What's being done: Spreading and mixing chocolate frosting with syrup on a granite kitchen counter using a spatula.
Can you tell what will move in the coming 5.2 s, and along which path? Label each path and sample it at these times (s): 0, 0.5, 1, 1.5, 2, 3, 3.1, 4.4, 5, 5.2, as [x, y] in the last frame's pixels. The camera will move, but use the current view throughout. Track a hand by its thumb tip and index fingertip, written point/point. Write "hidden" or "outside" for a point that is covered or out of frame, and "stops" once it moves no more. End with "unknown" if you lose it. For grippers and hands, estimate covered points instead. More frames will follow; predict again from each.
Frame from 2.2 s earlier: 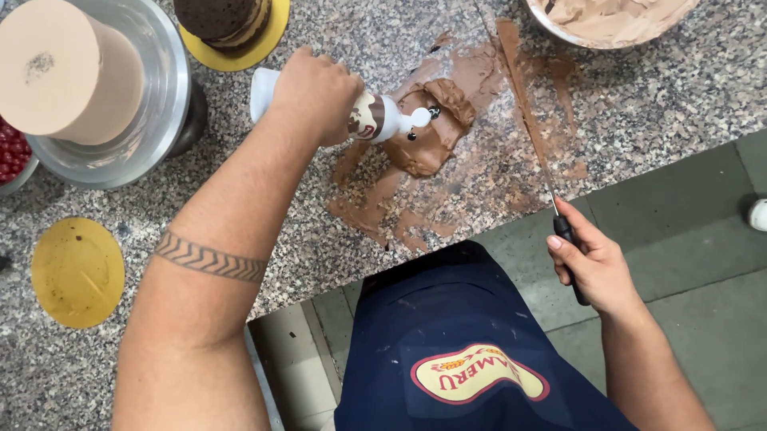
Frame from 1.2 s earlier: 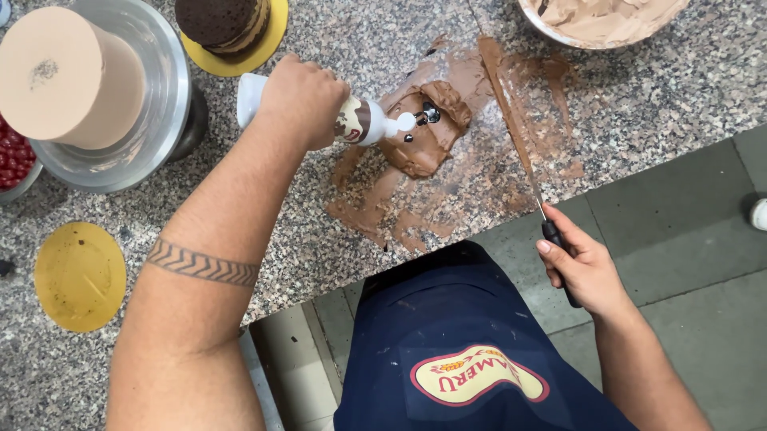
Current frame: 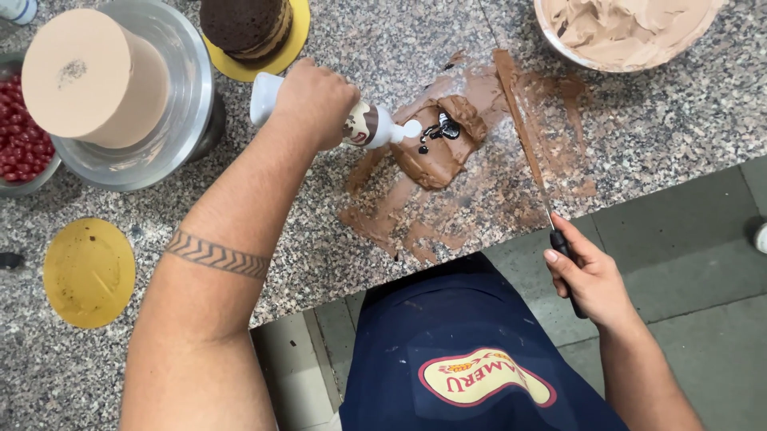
white chocolate syrup squeeze bottle: [331, 115] [332, 112] [332, 58] [348, 39] stops
long metal spatula with black handle: [539, 183] [538, 177] [521, 181] [518, 169] [501, 179] [503, 192] [507, 174] [508, 159] [484, 164] [515, 153]
left hand: [329, 126]/[338, 107] [330, 125]/[342, 104] [354, 83]/[328, 41] [332, 76]/[314, 58] [191, 263]/[177, 255] [219, 287]/[203, 280] stops
right hand: [548, 258]/[553, 218] [549, 253]/[553, 213] [540, 254]/[538, 226] [541, 233]/[539, 202] [530, 247]/[524, 213] [534, 239]/[531, 219] [549, 222]/[545, 193] [526, 213]/[529, 183] [508, 218]/[506, 192] [535, 207]/[533, 176]

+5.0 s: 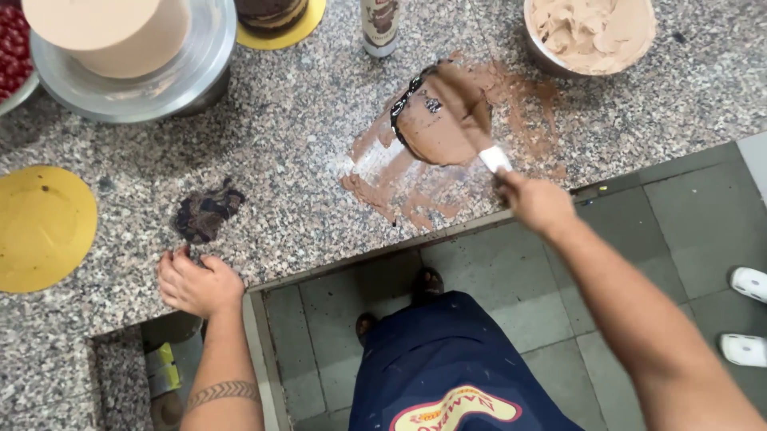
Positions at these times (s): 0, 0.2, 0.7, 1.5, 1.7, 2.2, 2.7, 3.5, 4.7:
long metal spatula with black handle: [482, 144] [513, 128] [455, 167] [460, 164] [504, 140] [513, 162] [493, 193] [532, 145] [531, 132]
right hand: [501, 189]/[498, 169] [530, 170]/[524, 150] [487, 210]/[481, 190] [492, 215]/[484, 195] [531, 179]/[526, 157] [547, 200]/[548, 181] [523, 243]/[527, 223] [553, 182]/[549, 163] [547, 167]/[545, 146]

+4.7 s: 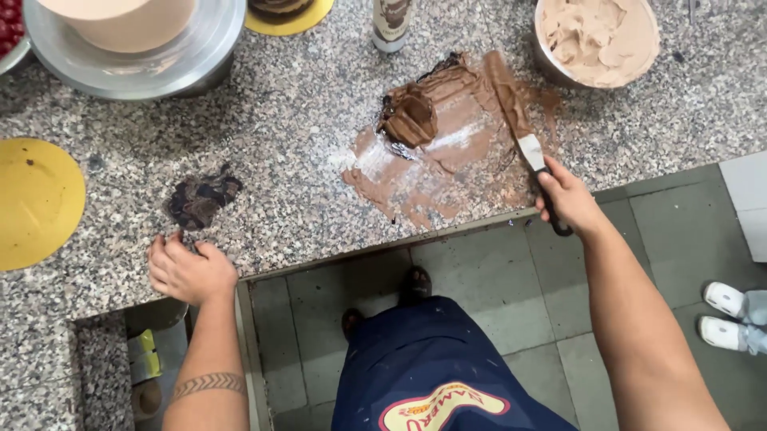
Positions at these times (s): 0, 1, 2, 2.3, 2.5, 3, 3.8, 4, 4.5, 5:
long metal spatula with black handle: [526, 141] [453, 188] [502, 157] [488, 160] [459, 169] [465, 161] [487, 147] [450, 177] [513, 146] [479, 154]
right hand: [540, 177]/[538, 157] [486, 251]/[483, 217] [524, 201]/[529, 177] [512, 208]/[510, 188] [492, 208]/[489, 189] [499, 197]/[491, 177] [506, 198]/[501, 177] [478, 224]/[469, 204] [528, 182]/[521, 164] [510, 204]/[501, 192]

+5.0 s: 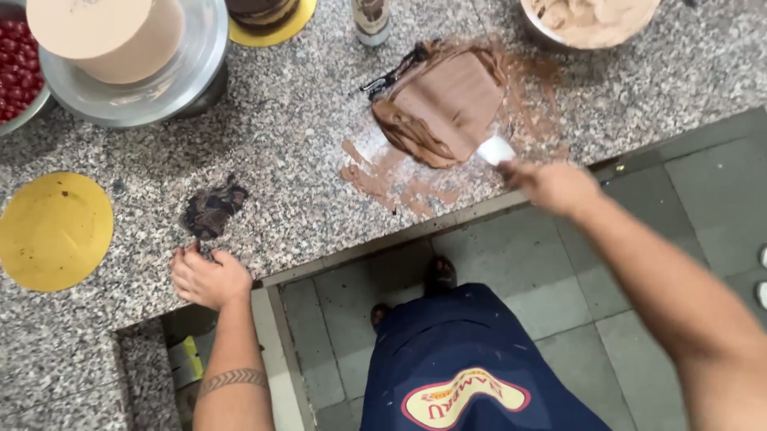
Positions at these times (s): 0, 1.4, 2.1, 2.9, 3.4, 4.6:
long metal spatula with black handle: [482, 139] [514, 157] [514, 221] [584, 257] [524, 180] [481, 184]
right hand: [519, 187]/[510, 175] [528, 227]/[534, 190] [528, 284]/[535, 269] [600, 294]/[592, 290] [551, 251]/[549, 211] [526, 240]/[516, 206]

